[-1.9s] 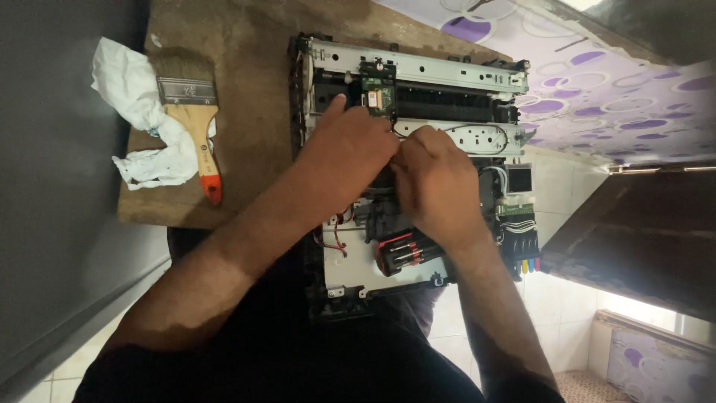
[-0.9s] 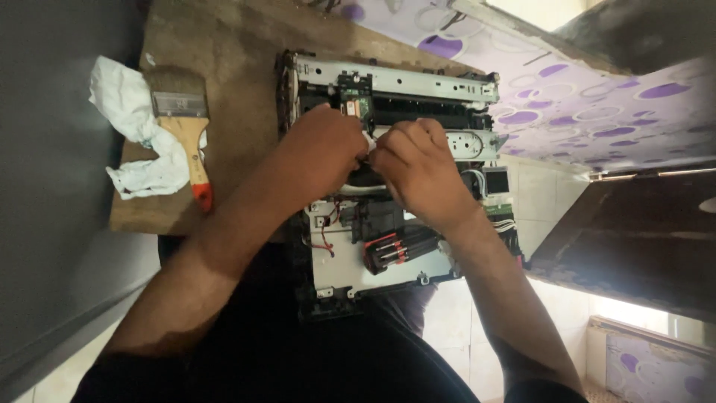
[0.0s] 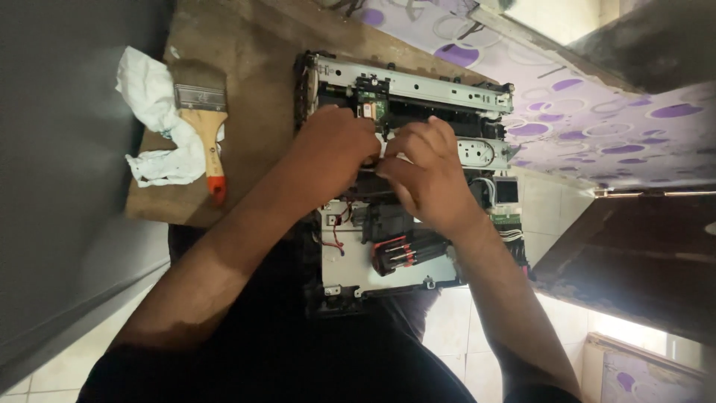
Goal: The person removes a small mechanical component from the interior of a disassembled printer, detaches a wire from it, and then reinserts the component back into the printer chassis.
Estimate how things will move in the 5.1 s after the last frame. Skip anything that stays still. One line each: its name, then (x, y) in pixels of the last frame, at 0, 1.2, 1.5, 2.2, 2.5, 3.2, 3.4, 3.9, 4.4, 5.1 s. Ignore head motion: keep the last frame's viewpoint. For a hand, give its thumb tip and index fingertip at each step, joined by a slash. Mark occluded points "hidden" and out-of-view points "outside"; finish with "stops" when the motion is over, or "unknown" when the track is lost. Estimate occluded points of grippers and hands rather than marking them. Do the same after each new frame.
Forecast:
disassembled printer chassis: (405, 184) (410, 196) (435, 189) (453, 186) (453, 189) (417, 164) (414, 153) (395, 161) (389, 151) (397, 134)
left hand: (383, 153)/(364, 163) (333, 301)/(326, 280) (390, 344)/(378, 307) (364, 124)/(351, 91) (367, 131)/(345, 105) (315, 231)/(299, 193) (310, 224)/(294, 190) (291, 230)/(278, 193) (300, 259)/(249, 197) (337, 206)/(340, 172)
right hand: (380, 164)/(380, 171) (482, 301)/(477, 276) (509, 282)/(519, 261) (526, 251)/(532, 237) (535, 252)/(537, 238) (553, 178)/(527, 160) (556, 156)/(522, 140) (547, 167)/(511, 147) (546, 145)/(504, 125) (382, 229)/(392, 205)

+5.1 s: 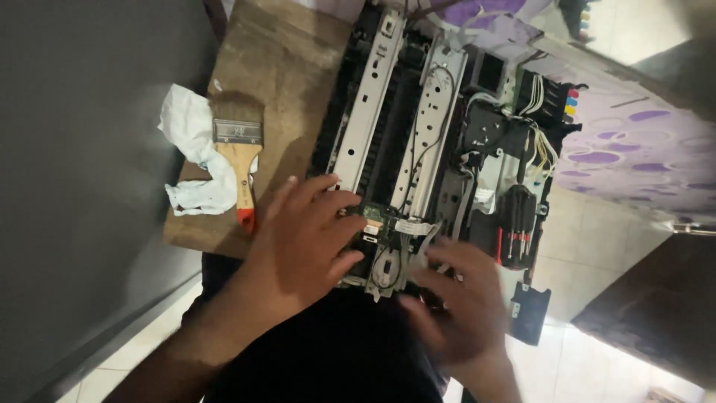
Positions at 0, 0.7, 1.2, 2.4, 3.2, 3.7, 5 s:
black and red multi-bit screwdriver: (516, 225) (516, 225) (516, 225) (503, 217) (551, 270) (443, 290) (449, 270)
left hand: (357, 258)/(364, 222) (357, 242)/(361, 225) (358, 242)/(360, 226) (298, 229)/(291, 196) (306, 230)/(304, 204) (358, 257)/(367, 211) (350, 249)/(366, 213)
right hand: (401, 295)/(415, 270) (378, 240)/(386, 223) (389, 226)/(385, 224) (521, 218)/(556, 195) (532, 280)/(538, 237) (416, 307)/(413, 263) (433, 294)/(420, 253)

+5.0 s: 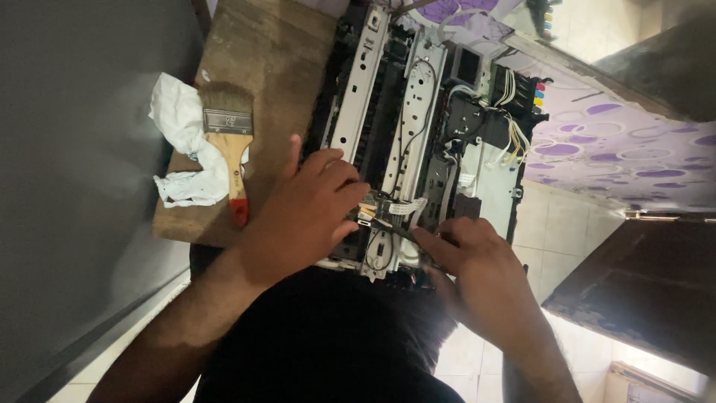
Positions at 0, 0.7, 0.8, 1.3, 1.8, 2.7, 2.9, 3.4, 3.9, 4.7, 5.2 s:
black and red multi-bit screwdriver: (436, 255) (494, 280) (492, 288) hidden hidden (478, 279) (523, 289) (545, 317) (538, 332) (427, 317) (441, 320)
small green circuit board with ribbon cable: (371, 207) (371, 207) (371, 207) (372, 205) (368, 205) (492, 224) (525, 242) (517, 256) (488, 241) stops
left hand: (351, 231)/(366, 196) (363, 240)/(368, 208) (365, 240)/(369, 213) (360, 264)/(367, 231) (353, 260)/(365, 231) (350, 250)/(367, 206) (346, 249)/(362, 205) (374, 249)/(392, 207) (374, 255)/(390, 219) (436, 331)/(440, 273) (463, 342)/(469, 281)
right hand: (430, 269)/(418, 232) (501, 283)/(482, 252) (492, 280)/(479, 269) (387, 233)/(395, 215) (391, 224)/(390, 228) (477, 215)/(473, 221) (538, 218)/(529, 229) (548, 236)/(527, 257) (535, 240)/(539, 273) (468, 291)/(471, 265) (480, 300)/(475, 255)

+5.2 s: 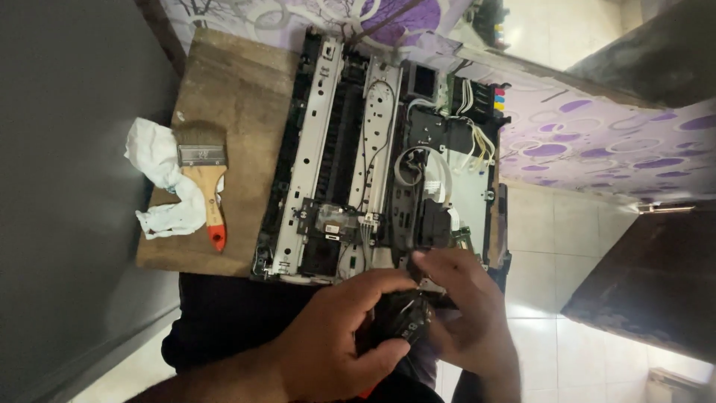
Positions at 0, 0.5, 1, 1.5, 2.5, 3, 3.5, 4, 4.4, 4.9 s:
black and red multi-bit screwdriver: (394, 325) (392, 307) (392, 326) (397, 323) (375, 317) (373, 308) (504, 358) (574, 358) (375, 307) (157, 158)
left hand: (403, 343)/(413, 283) (400, 334)/(394, 251) (398, 330)/(387, 244) (357, 232)/(359, 208) (360, 226)/(364, 209) (365, 206)/(367, 210) (456, 197)/(455, 191) (497, 187)/(491, 174) (406, 309)/(385, 231) (182, 177)/(136, 141)
right hand: (431, 301)/(418, 257) (401, 278)/(411, 260) (379, 281)/(388, 268) (367, 278)/(372, 263) (357, 264)/(364, 259) (367, 269)/(371, 252) (497, 297)/(501, 286) (574, 297)/(591, 301) (402, 298)/(397, 261) (391, 301)/(418, 238)

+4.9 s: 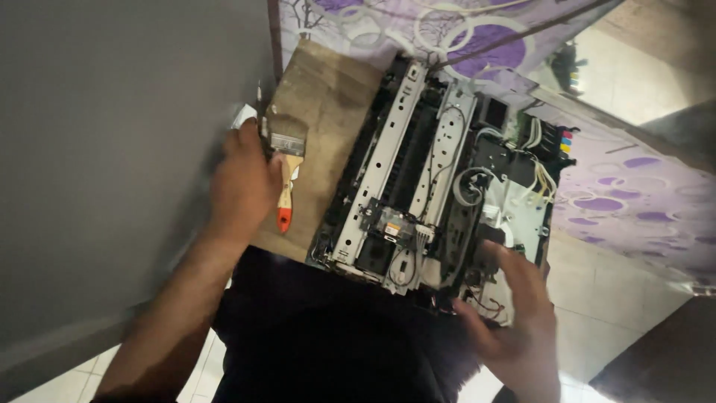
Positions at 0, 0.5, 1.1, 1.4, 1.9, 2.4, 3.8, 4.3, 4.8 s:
black and red multi-bit screwdriver: (262, 140) (258, 159) (258, 171) stops
grey wire with white connector: (422, 238) (422, 238) (422, 238) (422, 238) (425, 238) (417, 240) (427, 284) (376, 298) (390, 323)
left hand: (282, 159)/(255, 122) (287, 169)/(253, 129) (400, 255)/(412, 243) (408, 241)/(420, 215) (413, 241)/(422, 216) (413, 242)/(421, 214) (422, 312)/(406, 303) (387, 348)/(365, 327) (392, 333)/(398, 330)
right hand: (453, 301)/(494, 245) (506, 286)/(538, 247) (456, 275)/(460, 258) (433, 258)/(445, 257) (428, 257)/(434, 269) (429, 264)/(430, 271) (459, 308)/(467, 297) (435, 309)/(431, 277) (442, 299)/(437, 300)

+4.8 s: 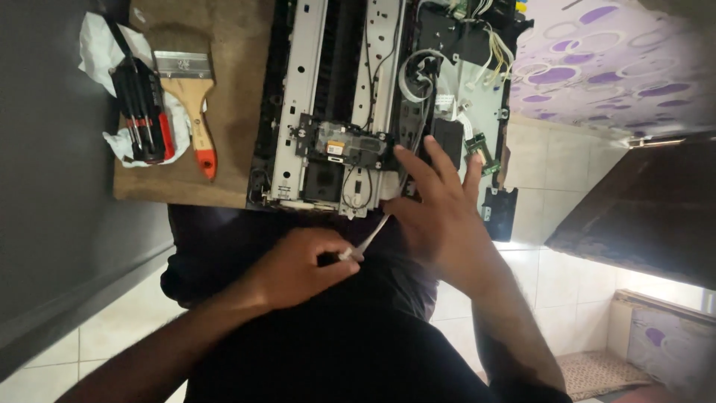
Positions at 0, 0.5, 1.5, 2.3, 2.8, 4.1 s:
black plastic bracket with clear cover: (345, 144) (345, 144) (345, 144) (345, 154) (343, 181) (337, 190)
grey wire with white connector: (354, 254) (381, 265) (376, 257) stops
left hand: (357, 265)/(363, 260) (380, 279)/(382, 265) (313, 272)/(325, 230) (315, 174)/(320, 133) (311, 199)/(317, 158) (288, 184)/(286, 178)
right hand: (403, 218)/(398, 220) (409, 231)/(392, 215) (392, 235)/(391, 226) (388, 183)/(377, 141) (385, 206)/(372, 166) (378, 218)/(365, 176)

